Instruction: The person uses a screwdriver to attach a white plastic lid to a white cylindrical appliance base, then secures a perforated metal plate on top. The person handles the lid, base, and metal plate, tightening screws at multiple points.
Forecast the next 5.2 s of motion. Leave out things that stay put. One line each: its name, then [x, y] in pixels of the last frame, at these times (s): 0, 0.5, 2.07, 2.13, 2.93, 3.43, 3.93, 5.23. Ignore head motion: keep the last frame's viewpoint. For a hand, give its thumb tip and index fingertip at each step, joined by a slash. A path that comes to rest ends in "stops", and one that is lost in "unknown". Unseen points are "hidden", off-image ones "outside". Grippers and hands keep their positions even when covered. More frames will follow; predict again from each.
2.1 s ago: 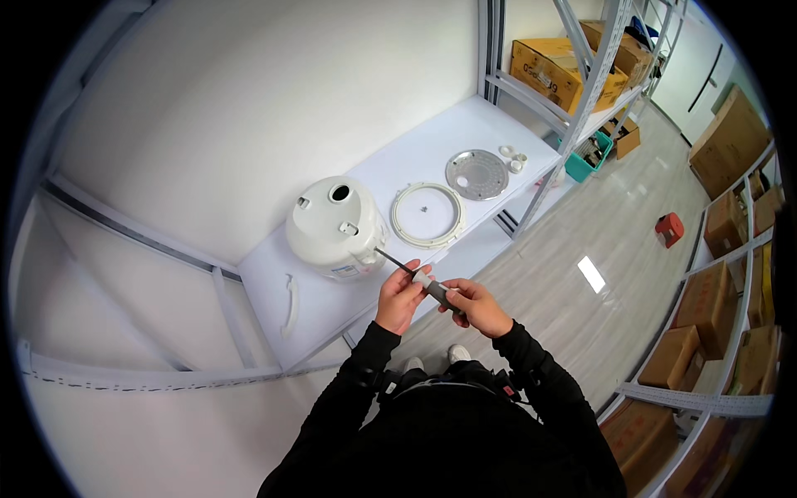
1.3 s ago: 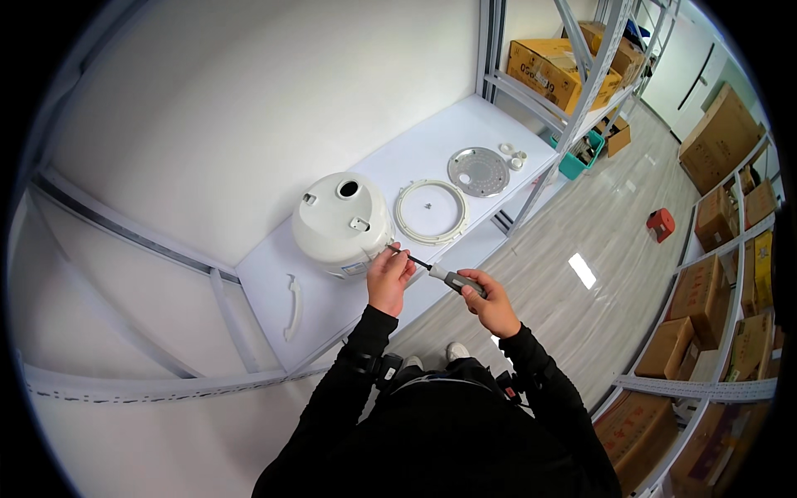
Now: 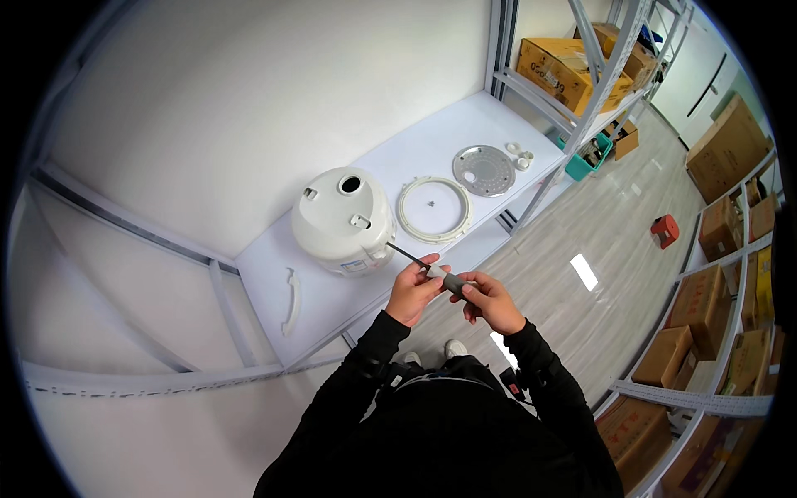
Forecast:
gray-handled screwdriver: [442, 276] [444, 272] [464, 273] [463, 272] [384, 288] [350, 279] [403, 242] [403, 220]
left hand: [436, 278]/[438, 258] [437, 272]/[437, 256] [395, 251]/[403, 247] [394, 252]/[401, 248] [321, 323]/[318, 321] [316, 324]/[315, 323] [337, 293]/[328, 288] [384, 262]/[370, 265]
right hand: [464, 286]/[455, 278] [467, 283]/[461, 270] [482, 286]/[478, 269] [482, 286]/[477, 269] [405, 286]/[390, 280] [362, 289]/[350, 283] [379, 262]/[386, 257] [397, 239]/[396, 230]

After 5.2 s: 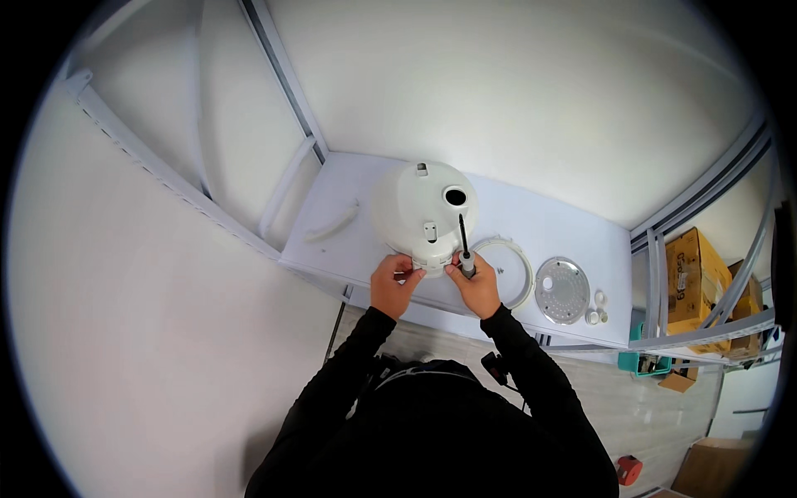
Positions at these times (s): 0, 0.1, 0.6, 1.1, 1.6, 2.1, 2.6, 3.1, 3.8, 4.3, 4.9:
gray-handled screwdriver: [467, 260] [466, 259] [465, 262] [415, 284] [370, 266] [368, 261] [419, 246] [495, 217] [501, 223] [515, 257] [520, 285]
white plastic cooker lid: [428, 208] [428, 208] [428, 208] [428, 208] [428, 208] [428, 208] [428, 208] [428, 210] [426, 199] [430, 243] [432, 301]
small white plastic hinge cover: [430, 265] [431, 265] [434, 268] [384, 281] [352, 260] [351, 254] stops
left hand: [421, 272]/[410, 264] [421, 272]/[410, 264] [423, 276]/[414, 267] [373, 284]/[376, 268] [337, 272]/[336, 257] [321, 249]/[320, 240] [362, 234]/[357, 207] [395, 217]/[375, 194] [400, 228]/[354, 189] [409, 273]/[366, 222] [407, 294]/[388, 254]
right hand: [448, 269]/[455, 262] [447, 267]/[454, 263] [449, 270]/[456, 265] [404, 296]/[404, 282] [363, 274]/[370, 265] [362, 266]/[367, 258] [415, 251]/[423, 234] [478, 220]/[490, 203] [477, 223]/[490, 197] [490, 265]/[494, 238] [490, 302]/[503, 293]

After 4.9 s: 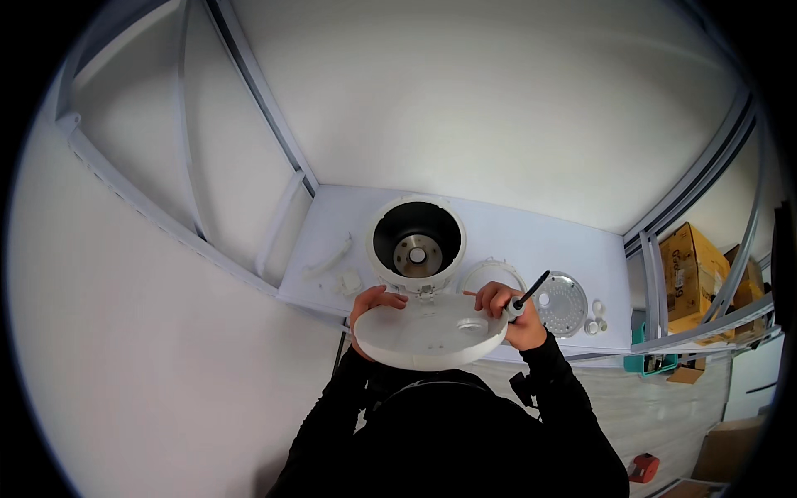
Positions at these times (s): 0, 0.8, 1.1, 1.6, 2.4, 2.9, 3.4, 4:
gray-handled screwdriver: [514, 308] [402, 384] [461, 386] [545, 336] [536, 298] [555, 264] [513, 246] [447, 239]
white plastic cooker lid: [428, 331] [334, 354] [388, 361] [490, 319] [486, 296] [500, 291] stops
left hand: [404, 325]/[382, 287] [283, 365]/[298, 342] [340, 374]/[350, 353] [451, 333]/[456, 323] [455, 313]/[438, 299] [422, 303]/[407, 299] [385, 282]/[370, 275] [395, 252]/[395, 236]
right hand: [485, 327]/[498, 317] [398, 378]/[387, 375] [446, 382]/[436, 370] [531, 345]/[530, 326] [529, 305]/[531, 292] [552, 286]/[561, 246] [521, 274]/[518, 248] [440, 246]/[454, 227]

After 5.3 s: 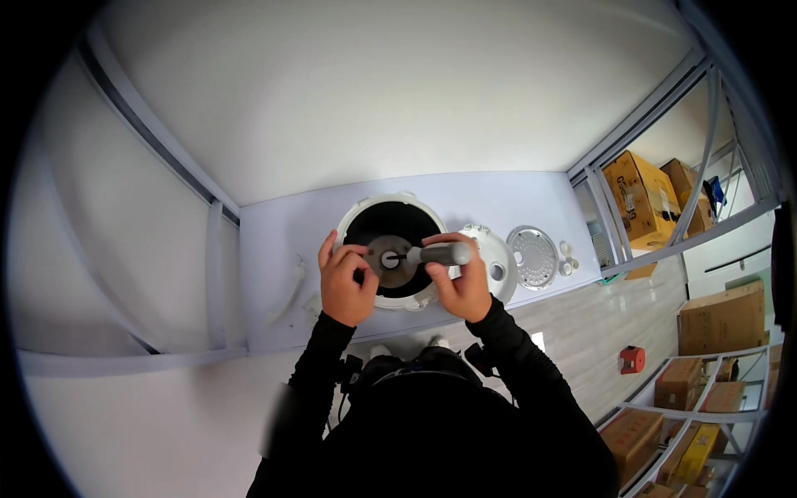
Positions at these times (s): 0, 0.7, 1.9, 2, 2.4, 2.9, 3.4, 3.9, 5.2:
gray-handled screwdriver: [432, 254] [533, 261] [538, 279] [555, 277] [575, 297] [539, 321] [543, 329] [545, 330] [493, 249]
white plastic cooker lid: [486, 265] [486, 265] [494, 257] [510, 261] [501, 323] [454, 348] [456, 347] [457, 346] [414, 240]
left hand: [367, 268]/[364, 271] [471, 301]/[471, 300] [472, 304]/[474, 295] [483, 302]/[483, 287] [443, 320]/[412, 302] [409, 322]/[395, 304] [416, 313]/[406, 300] [417, 313]/[408, 300] [422, 299]/[371, 270]
right hand: [430, 265]/[442, 236] [532, 264]/[526, 248] [536, 278]/[533, 274] [549, 277]/[550, 273] [559, 312]/[567, 299] [520, 345]/[523, 325] [521, 352]/[527, 332] [522, 351]/[527, 332] [469, 254]/[471, 209]

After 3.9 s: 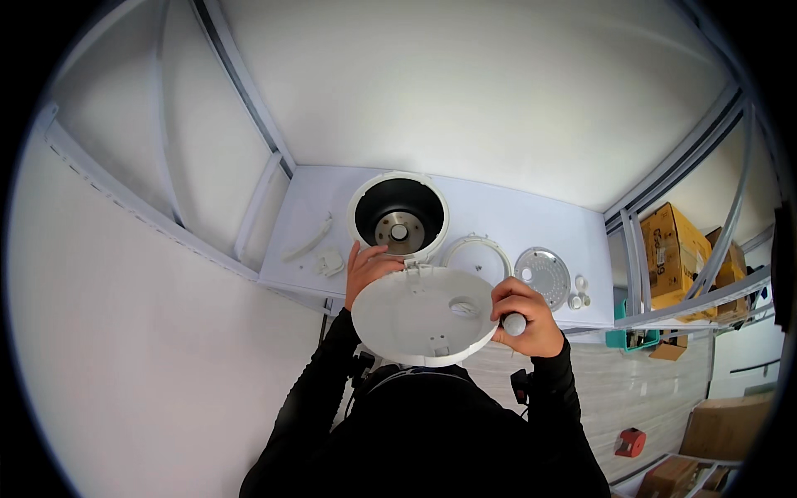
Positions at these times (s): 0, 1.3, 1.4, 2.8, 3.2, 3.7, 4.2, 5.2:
gray-handled screwdriver: [513, 324] [482, 234] [480, 230] [452, 210] [457, 213] [461, 225] [467, 248] [459, 319]
white plastic cooker lid: [425, 315] [413, 208] [408, 203] [397, 212] [398, 212] [400, 223] stops
left hand: [405, 282]/[401, 268] [411, 268]/[373, 226] [410, 266]/[365, 223] [403, 246]/[348, 217] [406, 267]/[348, 219] [407, 277]/[352, 230] [404, 281]/[352, 238] [313, 300]/[308, 291]
right hand: [485, 339]/[493, 318] [457, 230]/[471, 196] [453, 227]/[467, 193] [435, 208]/[450, 203] [437, 211]/[450, 204] [442, 220]/[456, 214] [447, 245]/[465, 229] [469, 306]/[470, 294]

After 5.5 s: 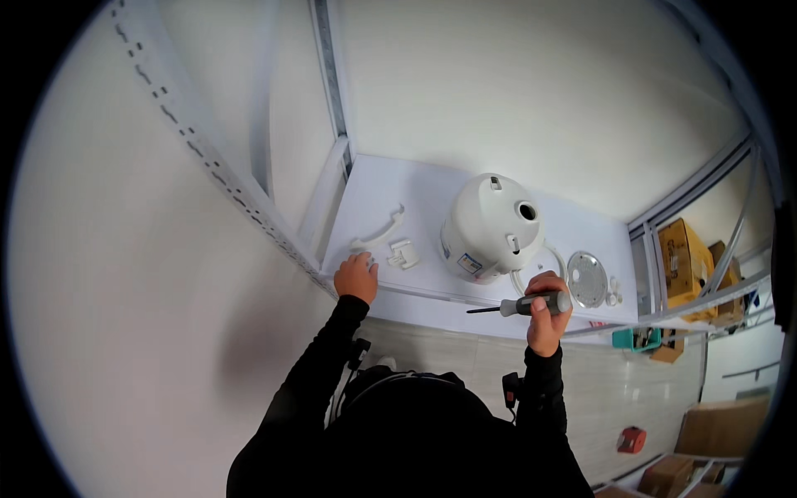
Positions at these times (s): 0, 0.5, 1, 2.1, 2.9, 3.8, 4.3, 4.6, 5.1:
gray-handled screwdriver: [523, 305] [489, 306] [477, 299] [488, 308] [530, 312] [524, 282] [524, 278] [528, 280] [563, 311]
small white plastic hinge cover: [402, 254] [402, 254] [408, 255] [458, 304] [507, 311] [499, 271] stops
left hand: [375, 267]/[369, 257] [383, 261]/[380, 260] [399, 262]/[403, 265] [457, 291]/[453, 287] [500, 312]/[495, 305] [495, 280]/[484, 271] [493, 276]/[495, 249] [495, 277]/[496, 249] [490, 280]/[497, 266]
right hand: [532, 300]/[533, 289] [476, 301]/[484, 296] [462, 293]/[470, 289] [467, 309]/[476, 283] [514, 310]/[521, 301] [506, 276]/[509, 271] [507, 272]/[510, 272] [512, 273]/[515, 275] [566, 293]/[563, 292]

